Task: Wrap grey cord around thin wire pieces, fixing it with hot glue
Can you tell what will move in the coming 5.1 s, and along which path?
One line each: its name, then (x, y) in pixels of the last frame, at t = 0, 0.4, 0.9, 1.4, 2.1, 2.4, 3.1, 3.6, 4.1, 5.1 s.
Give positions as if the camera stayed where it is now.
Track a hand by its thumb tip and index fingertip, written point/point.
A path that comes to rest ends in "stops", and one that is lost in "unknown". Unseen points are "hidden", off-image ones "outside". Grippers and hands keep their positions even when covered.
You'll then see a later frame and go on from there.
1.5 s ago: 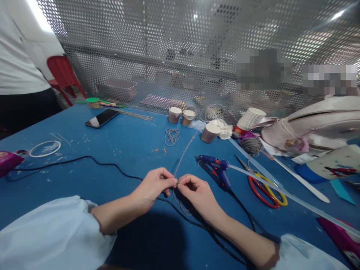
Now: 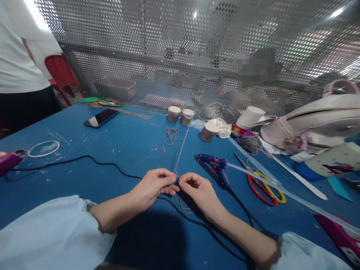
blue hot glue gun: (214, 163) (214, 163) (214, 163) (214, 163) (215, 163) (215, 164) (208, 182) (207, 181) (207, 182) (206, 185)
left hand: (180, 178)/(176, 178) (178, 176)/(174, 176) (175, 171)/(170, 173) (173, 171)/(169, 172) (175, 173)/(169, 173) (174, 174)/(170, 175) (175, 176)/(172, 177) (175, 177)/(173, 178) stops
right hand: (179, 182)/(181, 185) (178, 188)/(180, 189) (179, 203)/(182, 207) (192, 240)/(189, 237) (217, 172)/(214, 168) (210, 168)/(208, 164) (199, 185)/(197, 191) (198, 186)/(197, 193) (200, 186)/(197, 192) (199, 189)/(197, 195)

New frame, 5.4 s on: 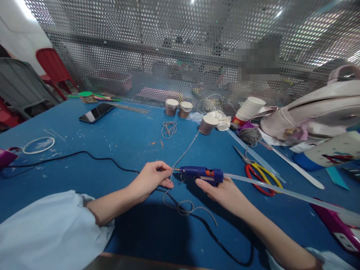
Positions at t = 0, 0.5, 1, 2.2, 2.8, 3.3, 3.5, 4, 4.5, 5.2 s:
thin wire wrapped with grey cord: (173, 168) (172, 168) (172, 167) (172, 168) (172, 167) (172, 164) (171, 163) (169, 159) stops
blue hot glue gun: (203, 175) (202, 177) (202, 178) (203, 177) (203, 172) (212, 158) stops
left hand: (174, 171)/(171, 172) (175, 170)/(172, 171) (173, 170)/(172, 171) (173, 170)/(171, 171) (174, 170)/(171, 171) (174, 168)/(171, 169) (173, 167)/(170, 167) (172, 163)/(167, 164) (170, 164)/(167, 163) (172, 166)/(168, 166)
right hand: (196, 179)/(196, 188) (196, 181)/(198, 193) (195, 183)/(200, 194) (195, 181)/(204, 192) (196, 176)/(203, 188) (206, 160)/(205, 164) (207, 160)/(205, 157) (221, 177)/(234, 188) (168, 174)/(168, 175) (172, 173)/(172, 175)

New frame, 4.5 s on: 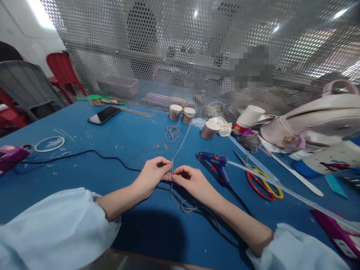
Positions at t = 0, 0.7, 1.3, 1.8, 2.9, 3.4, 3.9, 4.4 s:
right hand: (172, 175)/(172, 177) (175, 174)/(175, 177) (177, 175)/(177, 178) (177, 177)/(177, 179) (182, 171)/(183, 173) (183, 170)/(184, 173) stops

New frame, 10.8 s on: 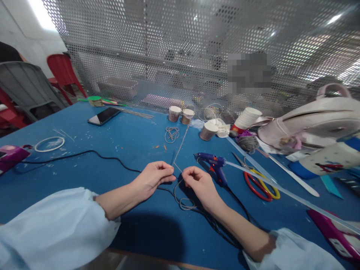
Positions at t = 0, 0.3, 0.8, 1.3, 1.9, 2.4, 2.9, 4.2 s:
right hand: (183, 175)/(184, 178) (182, 176)/(183, 178) (181, 177)/(182, 179) (180, 178)/(181, 180) (180, 178)/(180, 180) (181, 178)/(181, 180) (181, 178)/(182, 178) (178, 187)/(179, 187)

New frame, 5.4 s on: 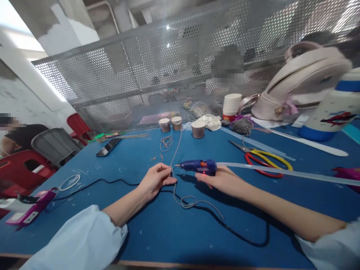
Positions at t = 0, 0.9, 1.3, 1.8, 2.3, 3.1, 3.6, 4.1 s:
right hand: (198, 174)/(199, 182) (194, 174)/(198, 182) (194, 176)/(195, 181) (194, 173)/(192, 176) (193, 176)/(193, 179) stops

